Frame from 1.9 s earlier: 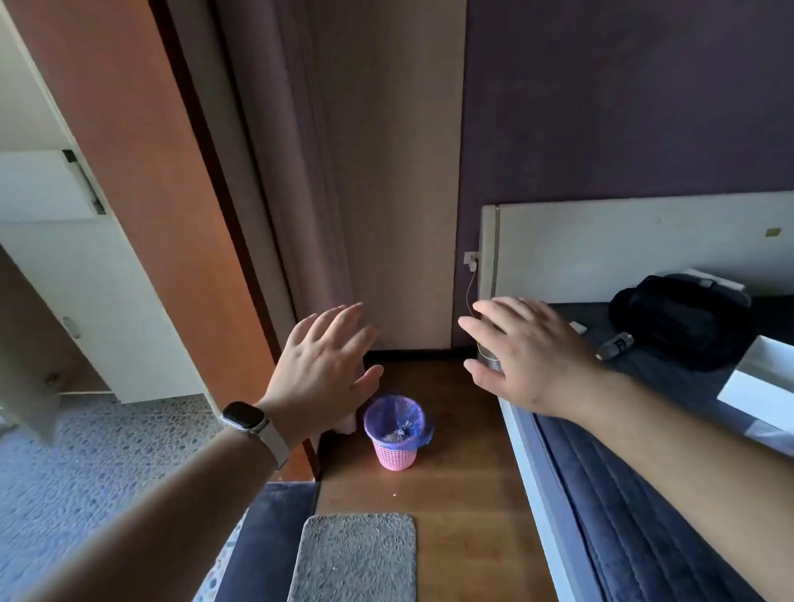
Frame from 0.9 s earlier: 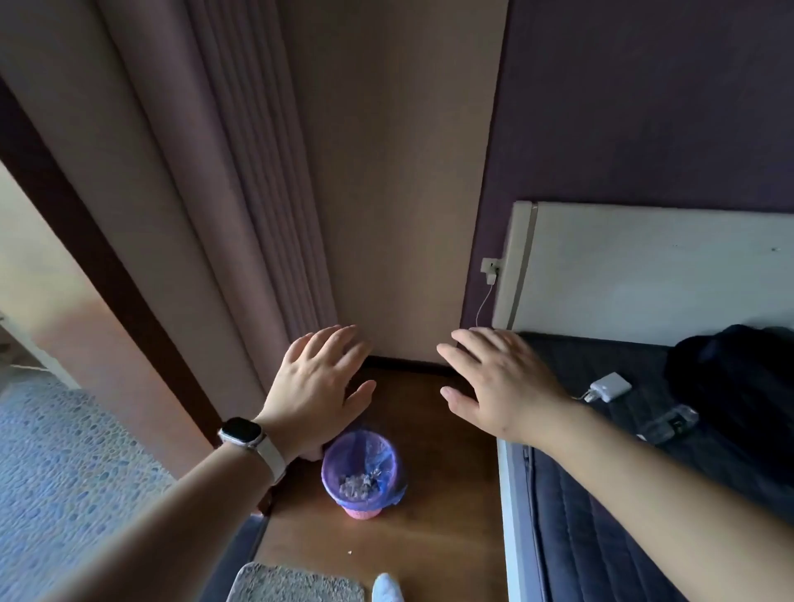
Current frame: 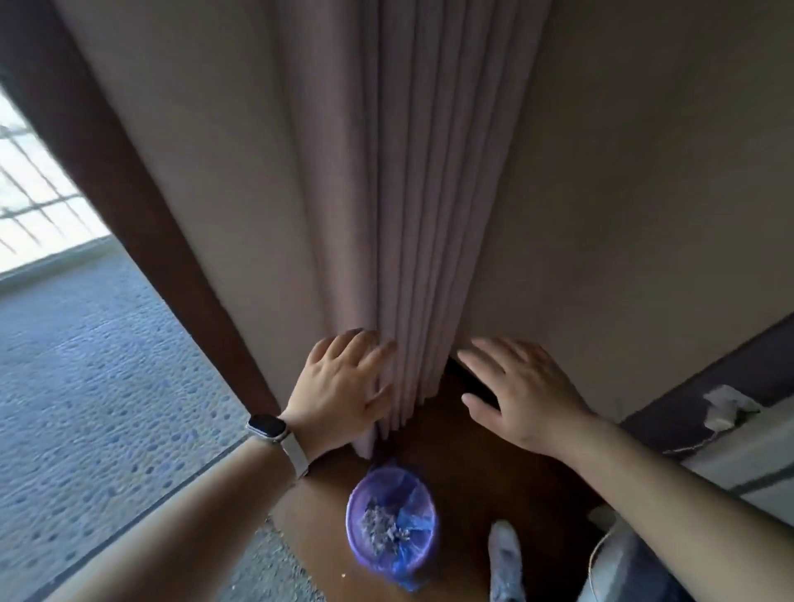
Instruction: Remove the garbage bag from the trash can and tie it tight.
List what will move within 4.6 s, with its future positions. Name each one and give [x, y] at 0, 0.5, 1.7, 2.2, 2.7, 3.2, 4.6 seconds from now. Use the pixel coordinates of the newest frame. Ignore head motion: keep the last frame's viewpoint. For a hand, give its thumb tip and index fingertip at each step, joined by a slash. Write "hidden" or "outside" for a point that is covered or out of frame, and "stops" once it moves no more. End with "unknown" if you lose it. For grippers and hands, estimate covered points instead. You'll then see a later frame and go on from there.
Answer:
left hand: [389, 391]/[388, 346] [388, 424]/[370, 397] [411, 577]/[404, 584] [409, 573]/[409, 581] [405, 583]/[406, 582] [383, 549]/[385, 542] [381, 520]/[384, 513]
right hand: [466, 396]/[466, 356] [442, 381]/[426, 359] [431, 489]/[425, 473] [420, 476]/[415, 474] [422, 478]/[422, 478] [417, 503]/[418, 502] [406, 485]/[408, 485]

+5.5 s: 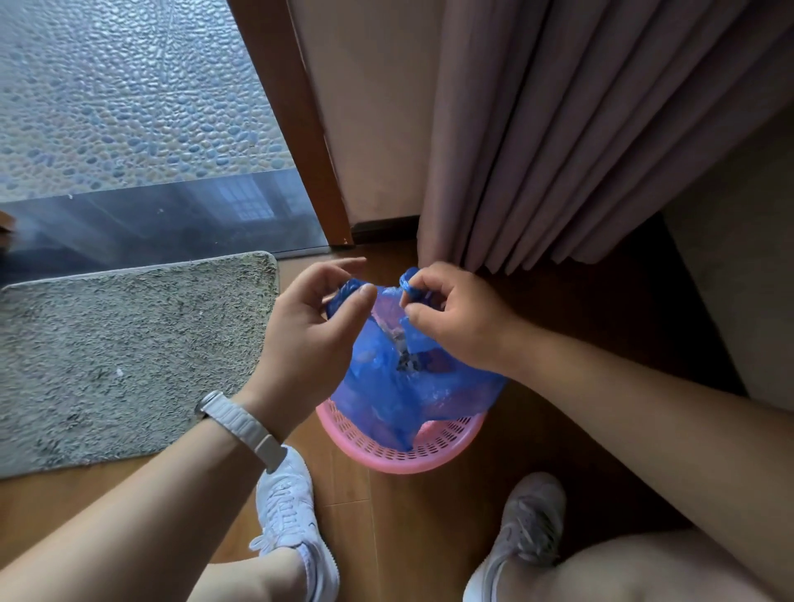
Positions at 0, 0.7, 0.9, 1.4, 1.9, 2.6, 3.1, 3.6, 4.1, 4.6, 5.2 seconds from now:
blue plastic garbage bag: [404, 369] [402, 417] [412, 404] [415, 391] [408, 386] [415, 387] [404, 385] [401, 377] [400, 350] [390, 339] [389, 368]
left hand: [373, 287]/[365, 295] [370, 261]/[381, 278] [373, 255]/[405, 254] [408, 283]/[420, 274] [383, 262]/[373, 258] [412, 295]/[374, 302] [399, 290]/[368, 295] [387, 281]/[364, 285] [349, 230]/[347, 229] [295, 245]/[286, 243] [311, 247]/[308, 247]
right hand: [405, 306]/[404, 306] [418, 270]/[391, 265] [430, 269]/[402, 270] [410, 294]/[393, 264] [405, 262]/[408, 270] [419, 272]/[418, 274] [397, 322]/[389, 304] [391, 285]/[382, 259] [404, 230]/[392, 233] [477, 212]/[477, 221] [464, 233]/[460, 246]

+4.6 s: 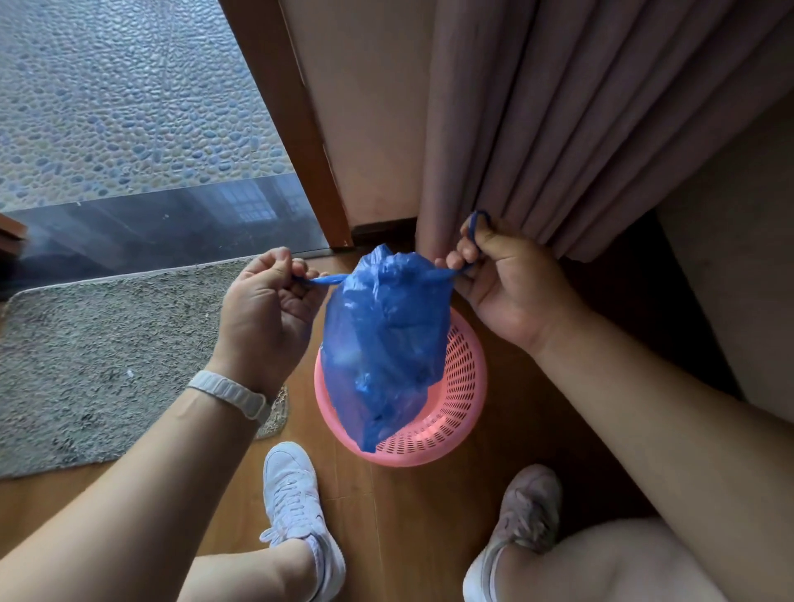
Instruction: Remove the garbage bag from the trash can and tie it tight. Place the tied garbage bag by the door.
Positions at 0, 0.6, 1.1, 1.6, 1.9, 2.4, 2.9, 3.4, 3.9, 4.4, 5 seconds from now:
blue plastic garbage bag: [386, 341] [385, 369] [387, 370] [399, 373] [403, 377] [390, 367] [399, 345] [417, 277] hidden hidden hidden
left hand: [296, 254]/[288, 253] [311, 256]/[308, 257] [377, 265]/[385, 255] [382, 262]/[387, 269] [389, 283]/[393, 276] [363, 259]/[365, 261] [383, 212]/[387, 214] [388, 132]/[395, 131] unknown
right hand: [466, 221]/[465, 230] [455, 240]/[450, 253] [386, 259]/[374, 260] [378, 283]/[391, 295] [387, 286]/[384, 288] [386, 298]/[399, 262] [380, 286]/[392, 282] [399, 262]/[418, 235] outside unknown

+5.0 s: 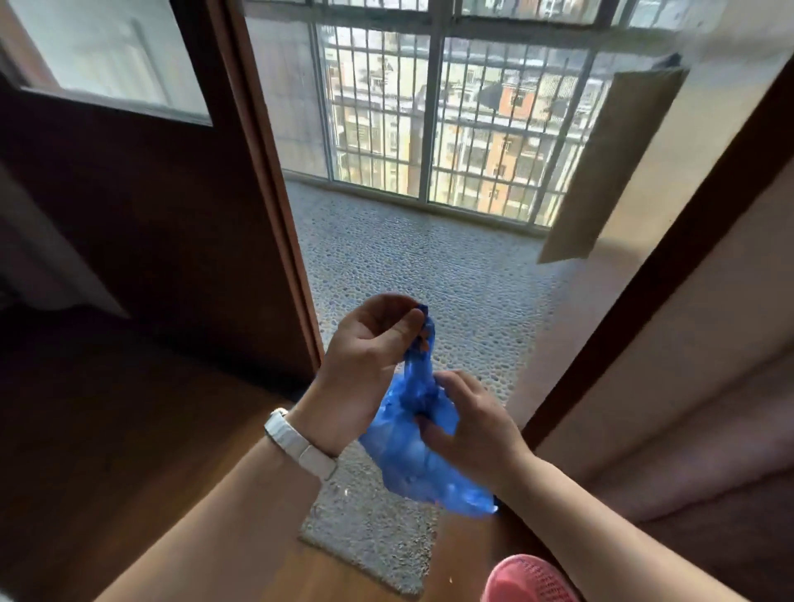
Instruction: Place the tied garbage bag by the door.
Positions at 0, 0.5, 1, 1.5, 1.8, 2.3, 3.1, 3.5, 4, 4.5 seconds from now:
blue plastic garbage bag: [416, 437] [236, 354] [171, 249] [74, 256] outside outside outside outside outside outside
left hand: [426, 317]/[427, 313] [199, 243]/[203, 238] [92, 168]/[95, 159] outside outside outside outside outside outside outside
right hand: [421, 420]/[426, 380] [248, 346]/[245, 314] [166, 255]/[154, 235] [72, 256]/[62, 243] outside outside outside outside outside outside

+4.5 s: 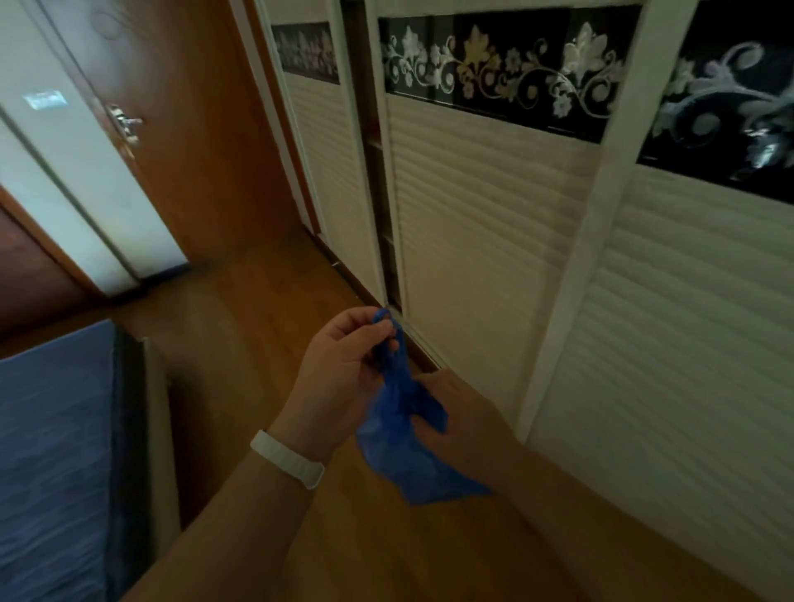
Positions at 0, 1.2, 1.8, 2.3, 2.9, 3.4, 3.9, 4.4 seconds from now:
blue plastic garbage bag: [403, 434] [271, 278] [251, 230] [200, 227] [130, 220] [117, 212] [117, 197] [112, 203]
left hand: [388, 326]/[390, 324] [210, 179]/[214, 177] [210, 145]/[210, 139] [153, 143]/[152, 137] [62, 143]/[62, 138] [59, 143]/[60, 139] [64, 133]/[64, 128] [60, 149]/[60, 145]
right hand: [411, 413]/[408, 391] [246, 230]/[244, 221] [234, 182]/[235, 182] [175, 177]/[174, 175] [95, 172]/[97, 171] [90, 166]/[91, 166] [88, 155]/[89, 153] [81, 164]/[81, 163]

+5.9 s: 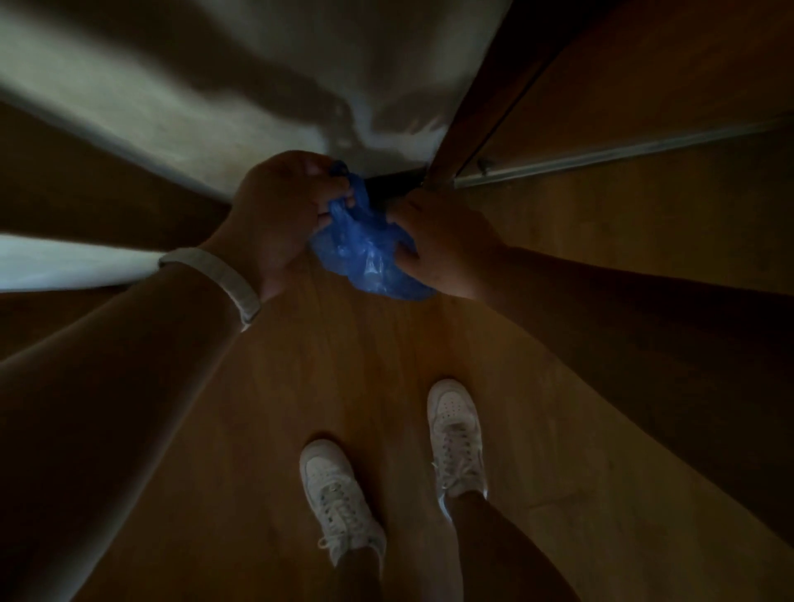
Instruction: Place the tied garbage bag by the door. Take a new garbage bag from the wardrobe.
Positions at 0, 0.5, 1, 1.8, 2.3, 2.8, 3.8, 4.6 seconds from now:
blue plastic garbage bag: [368, 248] [316, 295] [316, 295] [316, 295] hidden hidden hidden hidden
left hand: [353, 187]/[352, 181] [301, 181]/[309, 150] unknown
right hand: [399, 241]/[394, 219] [423, 264]/[436, 225] unknown

